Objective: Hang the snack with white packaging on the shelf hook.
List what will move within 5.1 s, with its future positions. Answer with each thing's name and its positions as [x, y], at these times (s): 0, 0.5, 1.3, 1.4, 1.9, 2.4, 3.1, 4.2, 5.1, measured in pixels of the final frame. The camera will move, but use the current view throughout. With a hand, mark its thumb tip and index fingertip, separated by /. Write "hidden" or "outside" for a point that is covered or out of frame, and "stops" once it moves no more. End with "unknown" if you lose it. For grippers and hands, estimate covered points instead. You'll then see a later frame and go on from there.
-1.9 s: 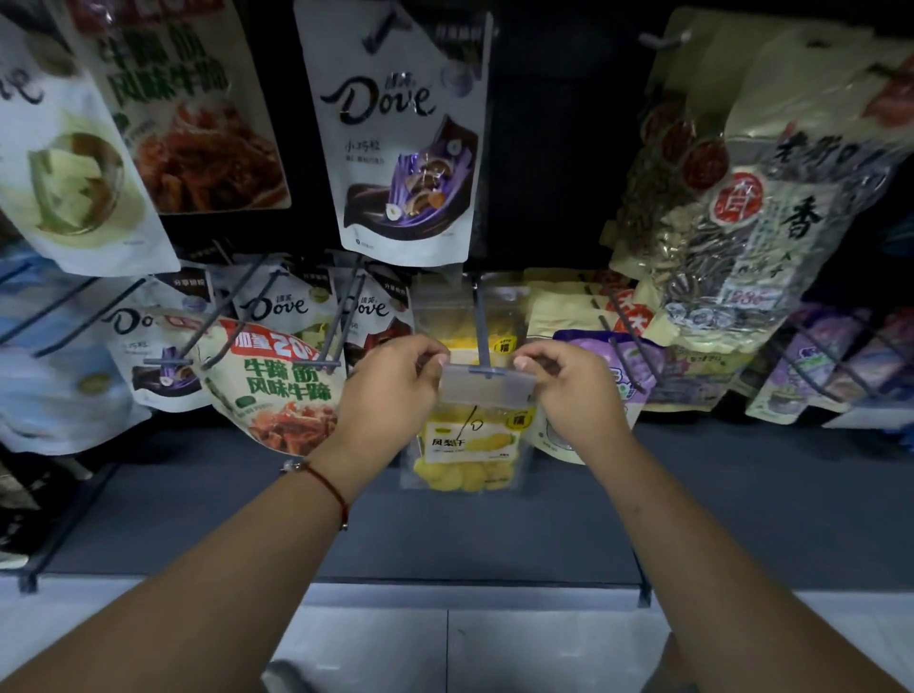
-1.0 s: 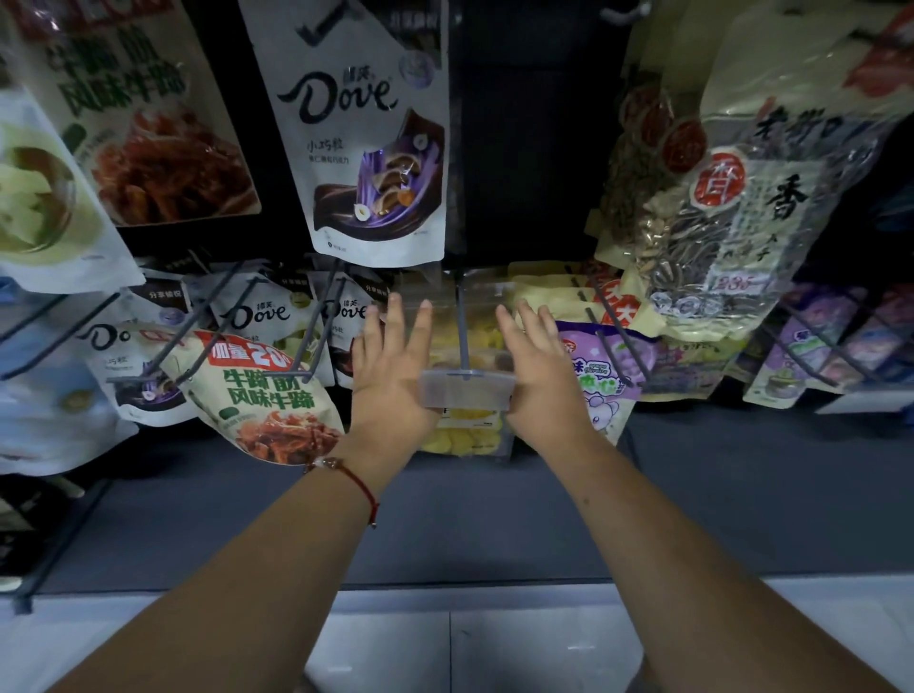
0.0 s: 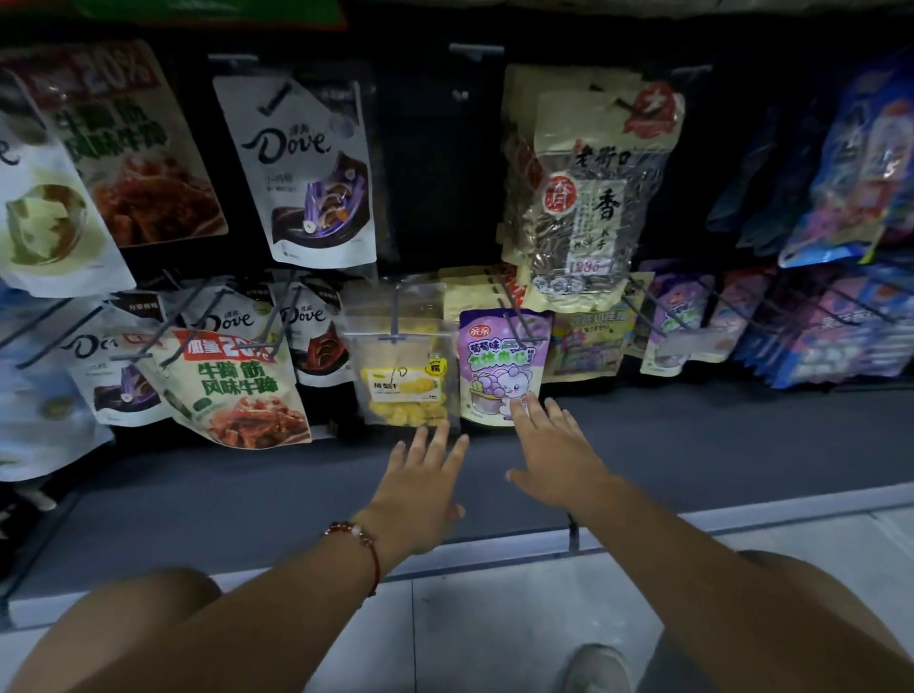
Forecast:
purple grape candy pouch: [503, 366] [503, 366] [505, 358] [507, 359] [518, 395] [539, 445] [861, 506] [842, 383] [790, 356]
left hand: [462, 502]/[463, 428] [507, 464]/[501, 396] [503, 397]/[493, 348] [508, 395]/[495, 346] [503, 407]/[500, 365] [518, 444]/[517, 375] [840, 504]/[861, 399] [851, 384]/[853, 324] [795, 365]/[798, 307]
right hand: [502, 465]/[513, 390] [523, 453]/[542, 385] [515, 374]/[525, 350] [520, 368]/[530, 351] [535, 386]/[547, 389] [561, 427]/[573, 428] outside [864, 366]/[869, 354] [815, 340]/[832, 334]

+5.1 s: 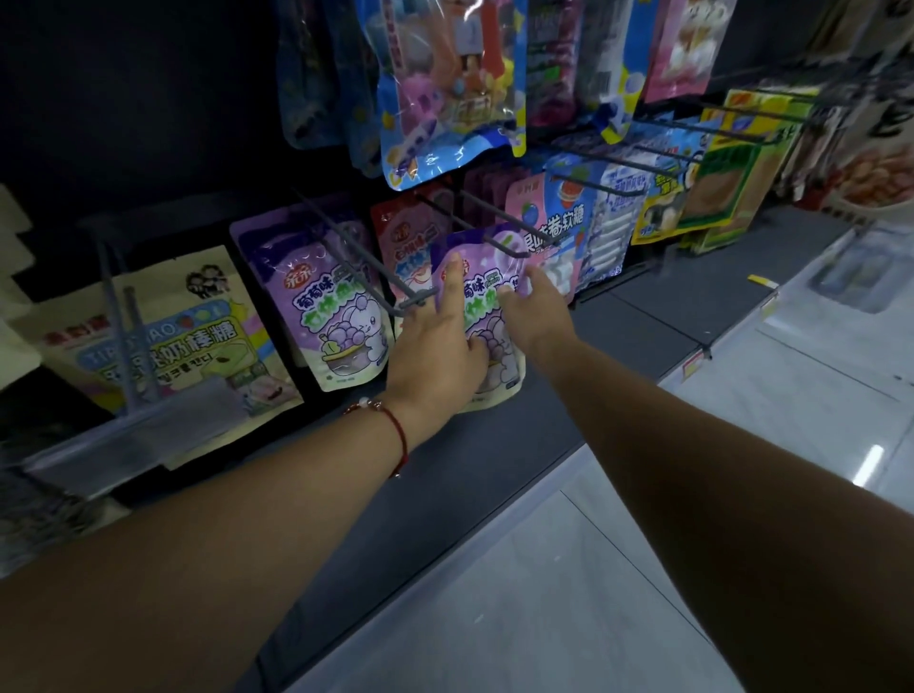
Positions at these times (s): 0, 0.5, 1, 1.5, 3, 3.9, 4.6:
left hand: [478, 334]/[451, 247] [447, 431]/[423, 334] [248, 690]/[213, 517] outside unknown
right hand: [501, 284]/[525, 264] [493, 359]/[524, 312] [318, 595]/[365, 454] outside unknown

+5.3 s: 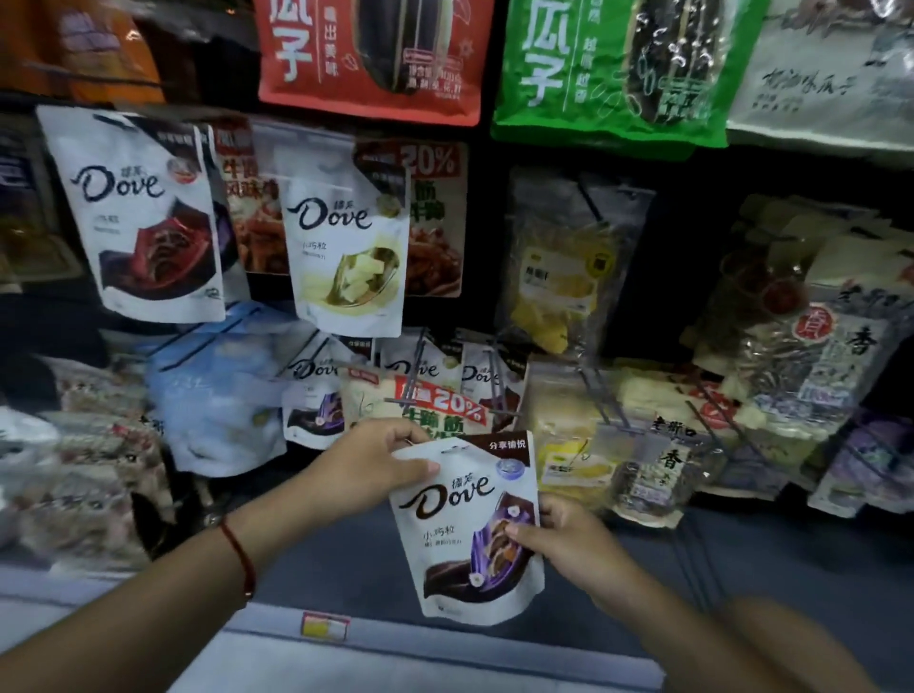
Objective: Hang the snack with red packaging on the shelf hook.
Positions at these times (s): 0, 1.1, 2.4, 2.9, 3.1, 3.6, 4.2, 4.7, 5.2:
white Dove pouch with purple picture: [468, 526] [359, 489] [364, 483] [410, 456] [408, 460] [408, 435] [388, 425] stops
beef tendon snack bag with red 20% label: [421, 407] [394, 420] [496, 548] [507, 556] [483, 554] [477, 535] [474, 533] [393, 467] [153, 369]
left hand: [440, 466]/[434, 462] [354, 438]/[348, 452] [351, 416]/[355, 417] [393, 403]/[399, 404] [392, 401]/[394, 396] [378, 429]/[372, 396] [392, 439]/[410, 405] [340, 358]/[341, 360] [75, 249]/[68, 277]
right hand: [508, 531]/[500, 518] [428, 415]/[427, 358] [517, 488]/[517, 503] [538, 501]/[536, 513] [515, 496]/[513, 505] [515, 479]/[510, 484] [507, 444]/[500, 448] [389, 350]/[394, 364] [105, 217]/[154, 266]

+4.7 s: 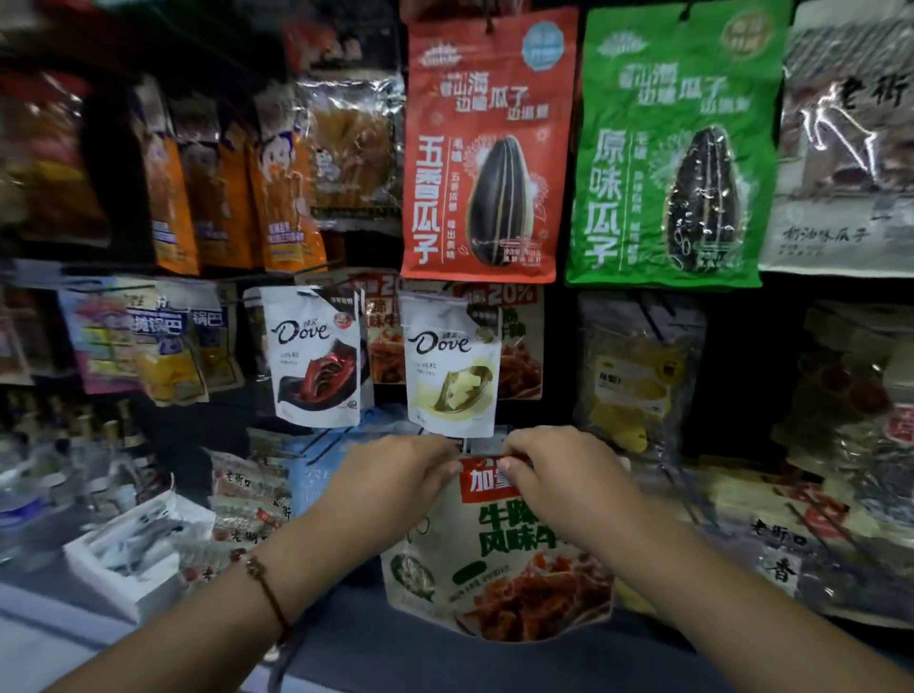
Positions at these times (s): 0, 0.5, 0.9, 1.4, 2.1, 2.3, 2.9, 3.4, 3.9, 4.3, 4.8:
beef tendon snack bag with red 20% label: [500, 550] [337, 468] [282, 429] [272, 413] [284, 388] [320, 346] stops
white Dove pouch with red picture: [311, 357] [311, 357] [300, 343] [296, 343] [381, 392] [379, 396] [346, 407] [346, 472] [424, 603] [456, 621] [461, 605]
white Dove pouch with purple picture: [366, 364] hidden hidden hidden hidden hidden hidden hidden [343, 605] [385, 618] [377, 577]
left hand: [461, 458]/[458, 459] [297, 386]/[288, 402] [259, 339]/[248, 354] [225, 333]/[224, 352] [246, 286]/[250, 300] [267, 279]/[268, 294] [288, 303]/[285, 298] [294, 394]/[311, 355] [384, 534]/[369, 537] [406, 548]/[413, 554] [373, 514]/[379, 524]
right hand: [497, 452]/[499, 463] [318, 365]/[341, 394] [319, 306]/[322, 267] [321, 299]/[310, 292] [351, 297]/[353, 300] [355, 311]/[365, 315] [342, 327]/[348, 331] [341, 388]/[343, 391] [422, 523]/[412, 520] [464, 551]/[451, 541] [460, 553]/[447, 523]

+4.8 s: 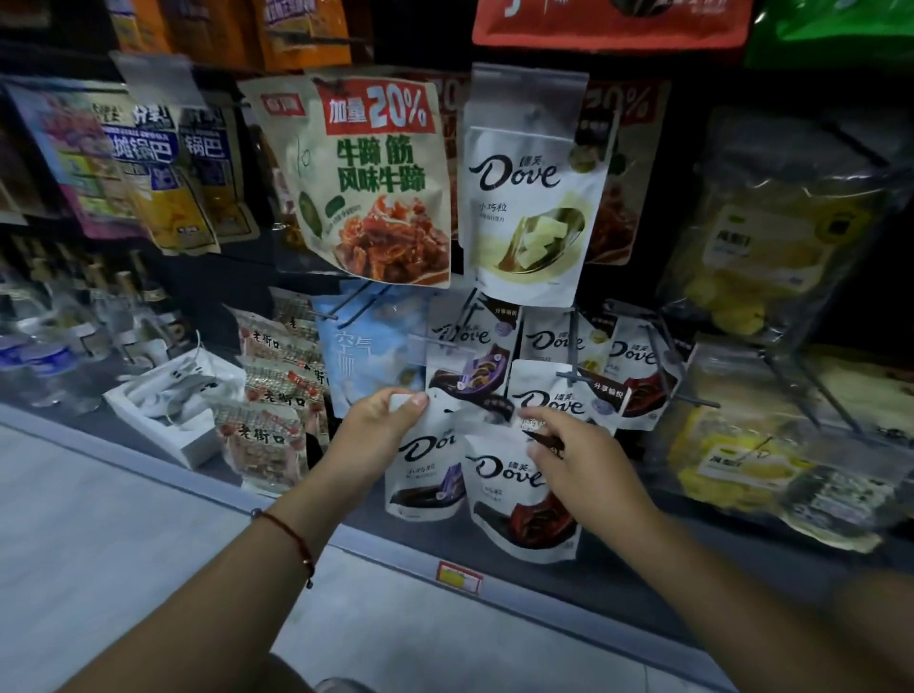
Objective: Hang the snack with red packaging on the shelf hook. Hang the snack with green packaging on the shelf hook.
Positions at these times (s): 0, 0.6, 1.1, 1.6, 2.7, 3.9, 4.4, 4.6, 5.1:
white Dove pouch with red picture: [520, 489] [469, 447] [475, 422] [469, 430] [451, 493] [446, 397] [442, 395] [444, 393] [452, 407]
white Dove pouch with purple picture: [430, 457] [396, 423] [406, 397] [408, 390] [448, 381] hidden hidden hidden hidden
left hand: [425, 390]/[431, 401] [413, 359]/[420, 370] [421, 343]/[427, 344] [423, 327]/[428, 336] [431, 434]/[430, 429] [422, 351]/[427, 349] [410, 346]/[417, 350] [407, 349]/[407, 349] [404, 396]/[377, 334]
right hand: [529, 440]/[514, 406] [482, 411]/[480, 385] [488, 375]/[483, 366] [485, 373]/[486, 374] [469, 429]/[471, 423] [474, 351]/[472, 351] [466, 352]/[463, 349] [475, 359]/[473, 339] [463, 407]/[495, 331]

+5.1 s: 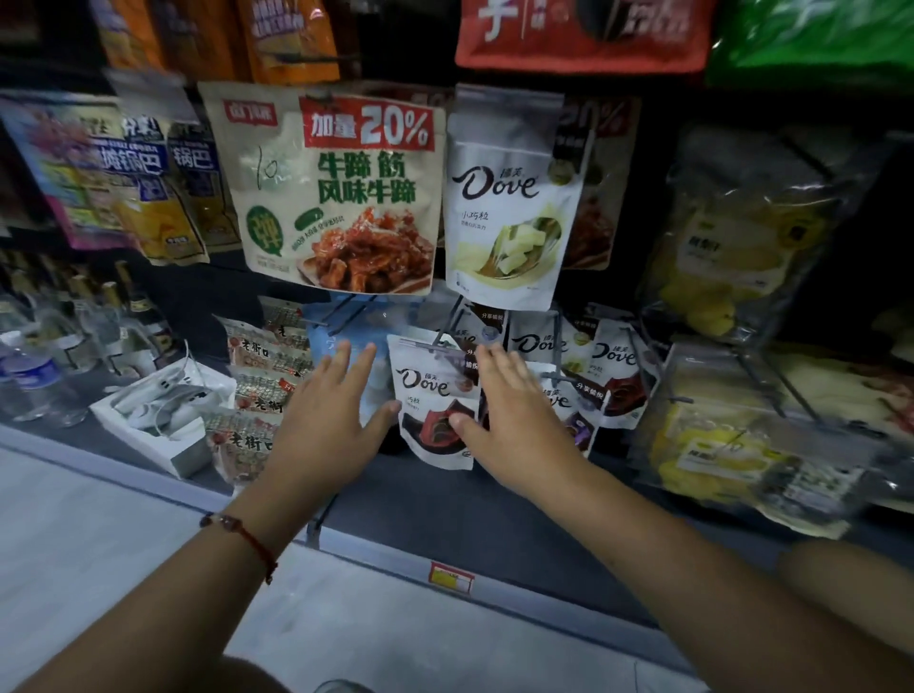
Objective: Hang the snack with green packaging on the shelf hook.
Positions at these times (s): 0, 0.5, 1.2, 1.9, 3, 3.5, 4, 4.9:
white Dove pouch with pale green picture: [510, 207] [510, 207] [510, 207] [510, 207] [574, 325] [663, 523] [650, 456] [637, 431]
left hand: [396, 398]/[368, 338] [551, 363]/[518, 284] [650, 305]/[634, 196] [547, 276]/[534, 199] [554, 265]/[518, 219] [655, 467]/[630, 475] [641, 397]/[644, 409] [610, 388]/[612, 392]
right hand: [454, 407]/[483, 334] [586, 371]/[616, 299] [739, 308]/[750, 219] [560, 245]/[604, 171] [627, 292]/[620, 286] [690, 478]/[677, 465] [672, 419]/[671, 422] [666, 405]/[665, 406]

